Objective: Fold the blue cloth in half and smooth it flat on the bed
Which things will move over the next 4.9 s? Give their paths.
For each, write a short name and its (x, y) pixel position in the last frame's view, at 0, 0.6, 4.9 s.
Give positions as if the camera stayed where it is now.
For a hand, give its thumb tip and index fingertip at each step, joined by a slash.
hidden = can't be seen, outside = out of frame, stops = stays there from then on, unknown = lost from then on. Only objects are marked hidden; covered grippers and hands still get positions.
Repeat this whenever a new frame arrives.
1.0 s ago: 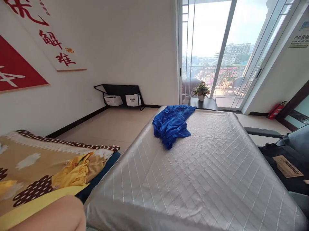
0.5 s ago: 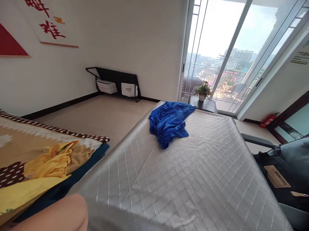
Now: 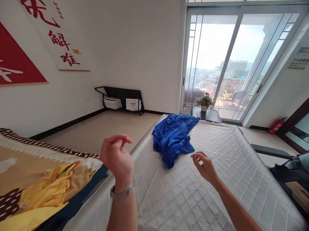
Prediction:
blue rectangular cloth: (172, 145) (174, 145) outside
left hand: (122, 138)/(127, 134) (173, 147)/(172, 141) (197, 195)/(201, 192)
right hand: (195, 159)/(191, 158) (179, 150)/(179, 151) outside

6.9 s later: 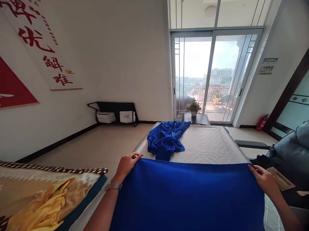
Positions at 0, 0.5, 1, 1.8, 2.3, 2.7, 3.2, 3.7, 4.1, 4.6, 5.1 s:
blue rectangular cloth: (191, 196) (189, 190) (189, 190) (185, 190) (185, 190) (185, 190) (185, 190) (185, 188) (182, 186) (186, 190) (186, 190)
left hand: (142, 154)/(141, 157) (149, 155)/(149, 157) (158, 156)/(157, 153) (162, 156)/(164, 151) (148, 165)/(149, 159) (172, 156)/(172, 154) (168, 157)/(170, 154) (145, 159)/(147, 158) (144, 157)/(147, 156) (151, 162)/(154, 157) (151, 163)/(152, 157)
right hand: (249, 165)/(250, 169) (234, 167)/(235, 168) (232, 167)/(233, 163) (213, 176)/(213, 167) (224, 170)/(223, 164) (226, 170)/(224, 164) (226, 170)/(225, 164) (227, 165)/(227, 166) (221, 164)/(220, 161) (155, 175)/(158, 165) (207, 171)/(207, 164)

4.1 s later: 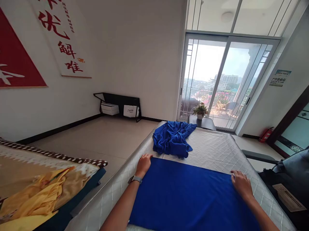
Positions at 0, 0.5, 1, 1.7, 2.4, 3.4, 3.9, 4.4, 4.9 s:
blue rectangular cloth: (189, 194) (197, 201) stops
left hand: (151, 157)/(154, 157) (158, 164)/(161, 158) (158, 165)/(158, 157) (159, 165)/(158, 158) (159, 164)/(158, 157) (159, 187)/(160, 176) (153, 201)/(153, 184) (150, 202)/(152, 186) (150, 201)/(150, 185)
right hand: (232, 176)/(230, 172) (164, 179)/(166, 168) (217, 181)/(217, 173) (222, 178)/(222, 171) (185, 175)/(188, 166) (240, 189)/(243, 180) (178, 200)/(181, 184) (209, 216)/(210, 197) outside/(254, 214)

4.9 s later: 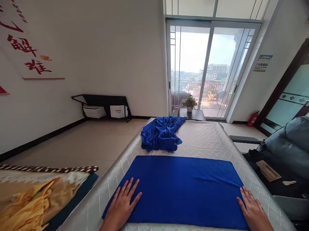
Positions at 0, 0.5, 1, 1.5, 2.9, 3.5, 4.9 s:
left hand: (138, 197)/(138, 182) (138, 196)/(138, 181) (139, 197)/(137, 181) (142, 184)/(141, 179) (146, 160)/(147, 157) (146, 162)/(146, 156) (141, 162)/(143, 155)
right hand: (239, 203)/(237, 190) (173, 191)/(173, 176) (171, 172)/(174, 162) (225, 170)/(228, 163) (158, 170)/(160, 160) (221, 167)/(219, 163) (152, 168)/(156, 159)

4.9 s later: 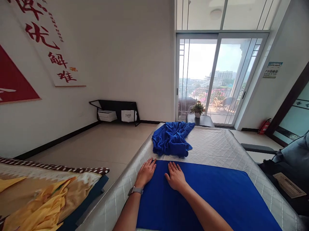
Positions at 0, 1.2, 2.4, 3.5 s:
right hand: (166, 173)/(169, 163) (209, 180)/(207, 171) (243, 178)/(243, 172) (229, 204)/(232, 190)

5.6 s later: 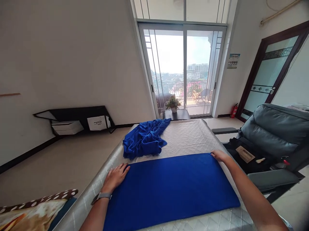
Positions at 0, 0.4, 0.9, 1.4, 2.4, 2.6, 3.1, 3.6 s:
blue rectangular cloth: (173, 187) (173, 187) (167, 188) (170, 187) (143, 192) (143, 192) (135, 188) (139, 176)
left hand: (126, 169)/(127, 164) (192, 179)/(189, 179) (238, 203)/(237, 207) (237, 195)/(236, 192) (84, 224)/(87, 226) (83, 225)/(86, 229) (56, 220)/(57, 221) (67, 181)/(71, 175)

